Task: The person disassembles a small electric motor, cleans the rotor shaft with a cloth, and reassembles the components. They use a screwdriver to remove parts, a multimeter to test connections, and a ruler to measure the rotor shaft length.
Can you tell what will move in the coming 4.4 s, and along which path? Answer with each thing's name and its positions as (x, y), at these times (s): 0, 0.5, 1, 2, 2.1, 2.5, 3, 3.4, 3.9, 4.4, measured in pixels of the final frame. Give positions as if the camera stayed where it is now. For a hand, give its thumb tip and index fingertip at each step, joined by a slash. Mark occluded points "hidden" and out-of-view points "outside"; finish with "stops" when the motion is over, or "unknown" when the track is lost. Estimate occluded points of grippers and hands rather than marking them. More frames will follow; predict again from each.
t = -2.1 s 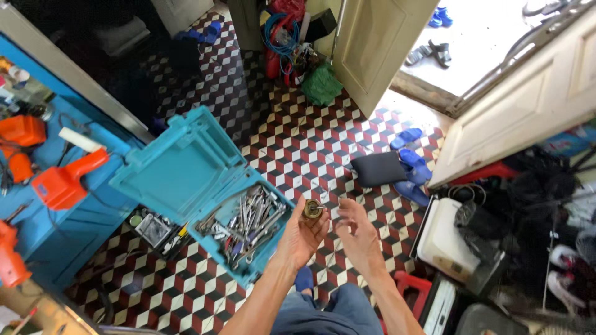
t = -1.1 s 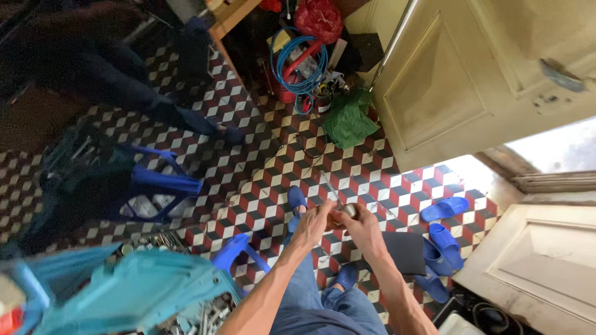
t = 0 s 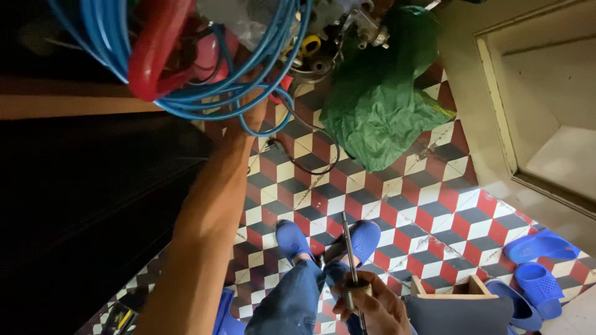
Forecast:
motor rotor with steel shaft: (358, 293) (373, 302) outside outside outside outside outside outside outside outside
dark round metal base with upright tube: hidden hidden (281, 217) outside outside outside outside outside outside outside
left hand: (260, 75)/(258, 76) (256, 86)/(258, 82) (274, 226)/(271, 223) outside outside unknown
right hand: (359, 290)/(348, 280) (371, 311)/(361, 290) outside unknown

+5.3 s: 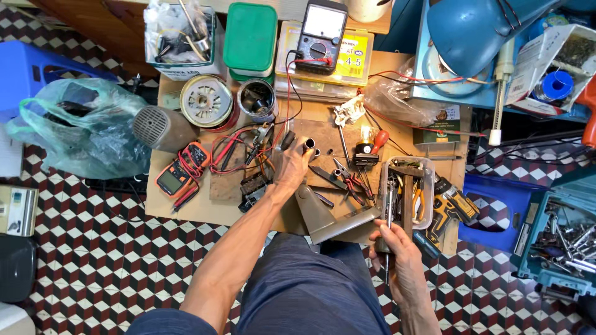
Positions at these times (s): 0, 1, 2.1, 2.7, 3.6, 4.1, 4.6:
motor rotor with steel shaft: (386, 244) (347, 167) (298, 115) (262, 132) (269, 56) (266, 36) (264, 35)
dark round metal base with upright tube: (303, 149) (316, 149) (298, 141) (314, 123) stops
left hand: (311, 150)/(307, 145) (316, 152)/(309, 131) (310, 139)/(290, 98) (275, 144)/(259, 120) (282, 64)/(268, 43) (274, 42)/(266, 32) (270, 39)/(262, 32)
right hand: (386, 227)/(377, 221) (334, 178)/(345, 159) (293, 132)/(307, 108) (397, 157)/(388, 163) outside outside outside

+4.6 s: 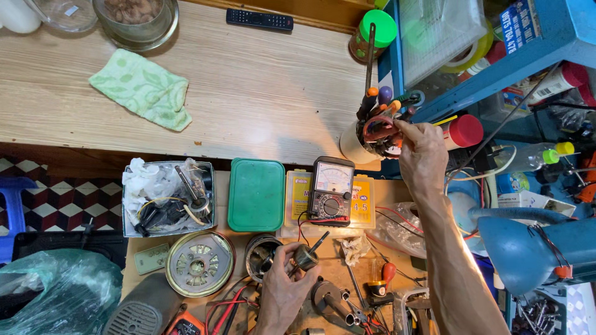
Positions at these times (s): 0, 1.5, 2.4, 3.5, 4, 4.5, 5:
motor rotor with steel shaft: (305, 258) (311, 292) (331, 322) (339, 333) stops
white numbered ruler strip: hidden (411, 218) (374, 305) (387, 300) (384, 305) (388, 313) (384, 313)
left hand: (317, 268)/(300, 249) (321, 307)/(309, 277) outside/(336, 307) outside/(343, 315) outside/(344, 316) stops
right hand: (403, 133)/(395, 122) (486, 266)/(469, 243) (423, 309)/(412, 303) (366, 304)/(358, 298) (369, 311)/(357, 307) (373, 315)/(357, 312) (371, 315)/(354, 315)

